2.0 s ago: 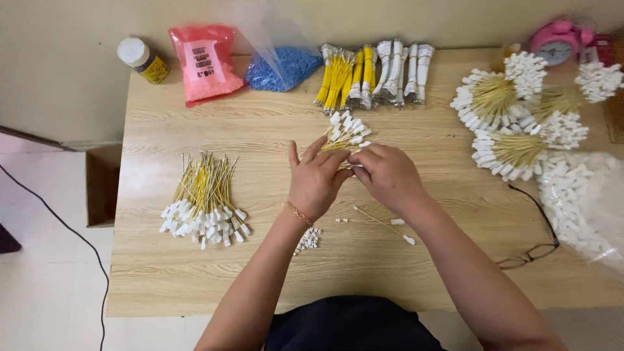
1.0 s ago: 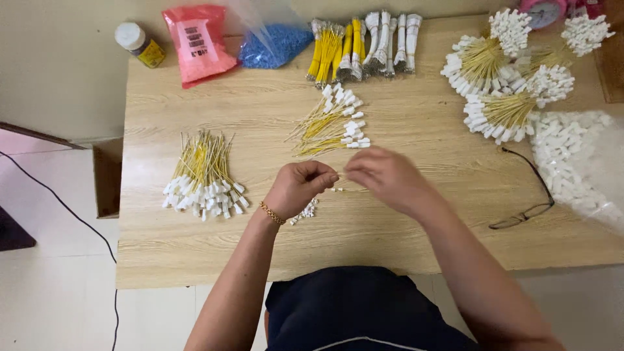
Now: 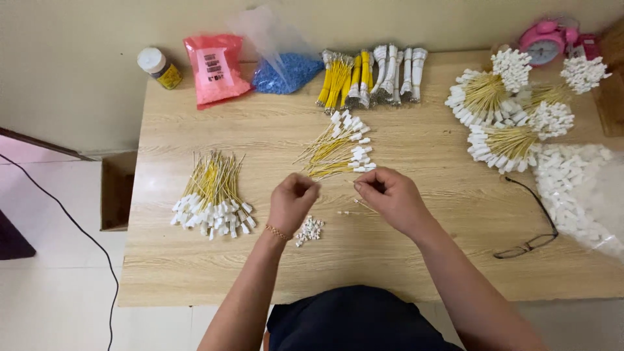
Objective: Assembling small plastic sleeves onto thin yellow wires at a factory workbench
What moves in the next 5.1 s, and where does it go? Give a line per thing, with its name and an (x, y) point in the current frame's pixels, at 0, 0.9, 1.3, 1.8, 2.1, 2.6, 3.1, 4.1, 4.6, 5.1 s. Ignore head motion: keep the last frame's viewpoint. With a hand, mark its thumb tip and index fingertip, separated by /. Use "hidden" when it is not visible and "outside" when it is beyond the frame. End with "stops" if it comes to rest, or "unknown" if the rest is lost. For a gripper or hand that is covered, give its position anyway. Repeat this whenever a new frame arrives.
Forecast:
yellow wire pair with white connector: (384, 186) (395, 177) (383, 181) (381, 184) (380, 185) (381, 185) (381, 179) (384, 184) (383, 188) (379, 200)
small white plastic sleeve: (317, 185) (353, 179) (348, 176) (349, 180) (349, 181) (351, 182) (347, 175) (354, 181) (354, 185) (352, 199)
left hand: (319, 189)/(315, 184) (348, 179)/(350, 172) (343, 178)/(346, 169) (342, 181)/(345, 174) (341, 182)/(345, 175) (342, 181)/(347, 177) (339, 176)/(343, 173) (346, 180)/(350, 176) (347, 184)/(348, 182) (349, 203)/(348, 199)
right hand: (360, 191)/(359, 184) (371, 175)/(369, 177) (362, 178)/(364, 181) (360, 182)/(364, 184) (361, 181)/(364, 184) (363, 181)/(366, 184) (363, 174)/(360, 173) (366, 181)/(371, 185) (360, 186)/(361, 190) (363, 194)/(366, 193)

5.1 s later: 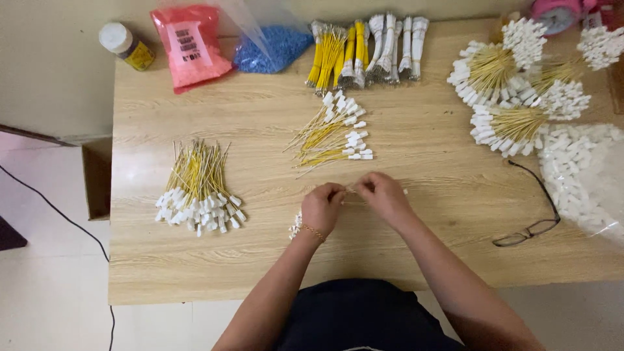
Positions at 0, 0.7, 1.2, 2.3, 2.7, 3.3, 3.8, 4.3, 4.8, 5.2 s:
yellow wire pair with white connector: (337, 157) (331, 150) (380, 157) (379, 182) (381, 181) (392, 185) (397, 186) (402, 185) (401, 187) (403, 190)
small white plastic sleeve: hidden hidden hidden hidden hidden (350, 173) (351, 179) (354, 181) (354, 185) (354, 189)
left hand: (344, 193)/(343, 189) (327, 168)/(323, 157) (347, 162)/(347, 162) (320, 217)/(316, 210) (321, 203)/(315, 201) (344, 176)/(345, 162) (346, 181)/(348, 174) (347, 182)/(352, 175) (347, 184)/(350, 181) (347, 187)/(350, 185)
right hand: (359, 185)/(362, 184) (356, 148)/(352, 140) (409, 161)/(408, 150) (355, 183)/(355, 181) (356, 184)/(353, 178) (366, 185)/(365, 180) (370, 186)/(372, 187) (373, 185)/(373, 192) stops

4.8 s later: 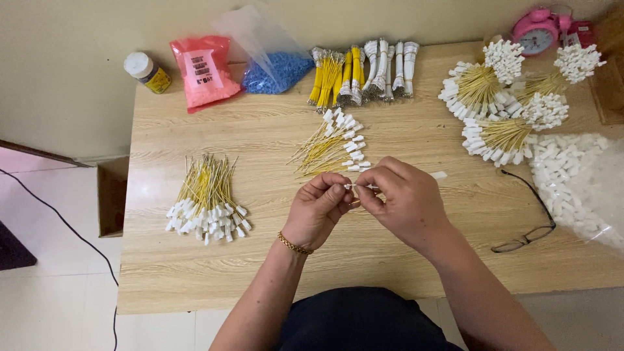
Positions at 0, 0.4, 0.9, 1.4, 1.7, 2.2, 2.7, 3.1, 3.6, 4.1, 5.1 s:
yellow wire pair with white connector: (388, 183) (390, 186) (382, 185) (386, 181) (390, 180) (383, 189) (375, 193) (370, 202) (370, 202) (370, 202) hidden
yellow wire pair with white connector: hidden hidden hidden hidden hidden hidden (336, 168) (329, 167) (334, 164) (377, 167) (376, 186)
left hand: (341, 185)/(344, 182) (342, 189)/(344, 186) (338, 181)/(341, 178) (341, 181)/(344, 178) (344, 183)/(346, 179) (344, 186)/(345, 182) (347, 200)/(348, 197) (337, 205)/(338, 200) (345, 170)/(345, 158) (329, 175)/(331, 176) (318, 225)/(308, 217)
right hand: (361, 183)/(363, 187) (361, 185)/(362, 190) (356, 186)/(353, 187) (362, 182)/(364, 186) (365, 179)/(368, 188) (357, 183)/(361, 186) (355, 195)/(359, 194) (353, 173)/(353, 165) (357, 167)/(356, 165) (422, 163)/(425, 161) (353, 183)/(354, 183)

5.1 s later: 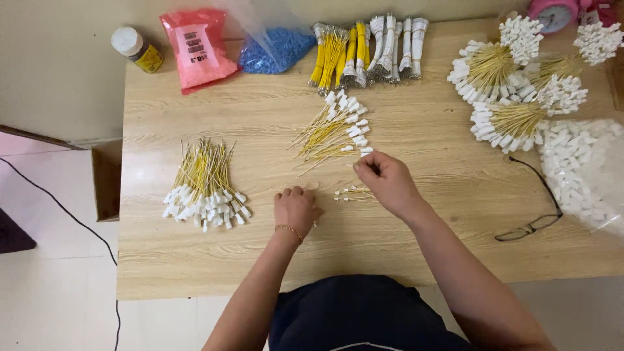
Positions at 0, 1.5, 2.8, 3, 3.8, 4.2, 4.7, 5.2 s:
yellow wire pair with white connector: (384, 172) (394, 166) (403, 161) (407, 160) (395, 177) (397, 183) stops
yellow wire pair with white connector: hidden hidden hidden hidden (339, 156) (334, 156) (336, 153) (367, 161)
small white plastic sleeve: hidden (348, 159) (353, 160) (354, 161) (360, 175) (362, 185) hidden hidden
left hand: (320, 210)/(310, 202) (344, 161)/(349, 152) (347, 162)/(352, 154) (348, 162)/(353, 154) (304, 182)/(305, 175) (308, 196)/(309, 190) (323, 172)/(322, 159) (363, 162)/(371, 174)
right hand: (359, 169)/(359, 169) (370, 162)/(371, 166) (374, 158)/(372, 164) (377, 158)/(374, 165) (368, 182)/(369, 178) (360, 163)/(359, 155) (367, 161)/(361, 137) (379, 164)/(368, 161)

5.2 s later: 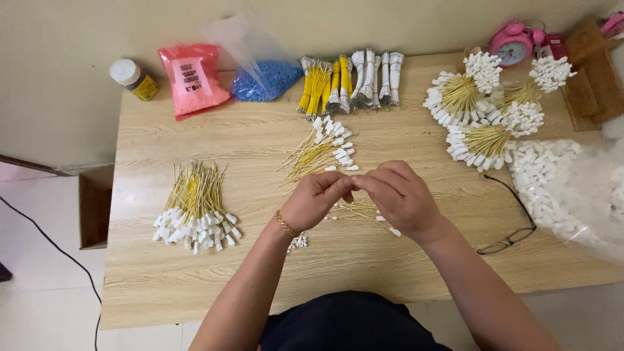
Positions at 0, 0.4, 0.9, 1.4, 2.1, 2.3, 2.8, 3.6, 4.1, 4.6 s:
yellow wire pair with white connector: (353, 178) (357, 192) (360, 180) (339, 186) (374, 198) (376, 197) (381, 198) (386, 196) (397, 183) (384, 189)
small white plastic sleeve: hidden hidden hidden hidden hidden hidden hidden hidden (355, 186) (342, 176)
left hand: (350, 181)/(357, 191) (350, 191)/(355, 193) (341, 190)/(343, 187) (334, 192)/(333, 192) (316, 215)/(295, 192) (317, 217)/(300, 192) (311, 204)/(309, 201) (314, 192)/(313, 190) (355, 188)/(355, 185) (333, 175)/(342, 171)
right hand: (364, 181)/(354, 179) (366, 186)/(360, 185) (381, 179)/(381, 168) (342, 188)/(341, 186) (351, 197)/(352, 197) (352, 196)/(353, 198) (354, 196)/(355, 198) (360, 194)/(362, 192) (372, 179)/(369, 181) (360, 184)/(365, 187)

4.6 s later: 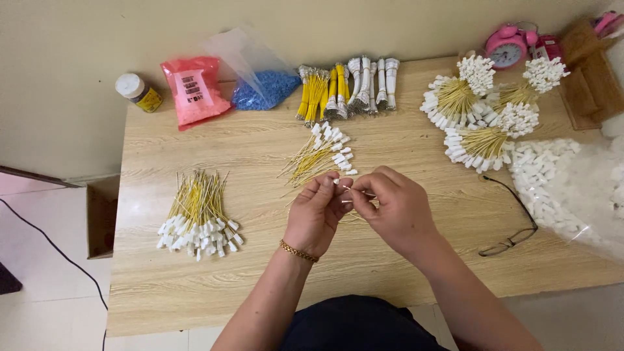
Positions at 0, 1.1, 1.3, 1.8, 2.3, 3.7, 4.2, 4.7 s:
yellow wire pair with white connector: (374, 193) (388, 185) (389, 186) (383, 191) (391, 183) (384, 188) (381, 199) (378, 209)
small white plastic sleeve: (336, 181) (342, 187) (344, 189) (342, 183) (344, 184) (342, 191) (344, 195) (342, 211)
left hand: (328, 180)/(336, 177) (333, 185)/(342, 185) (337, 185)/(345, 185) (334, 180)/(341, 179) (337, 181)/(344, 181) (335, 189)/(338, 186) (338, 193)/(340, 189) (337, 212)/(338, 211)
right hand: (352, 189)/(356, 191) (361, 187)/(361, 191) (361, 187)/(358, 193) (356, 193)/(354, 189) (360, 183)/(363, 189) (353, 187)/(358, 191) (350, 191)/(355, 197) (348, 215)/(350, 211)

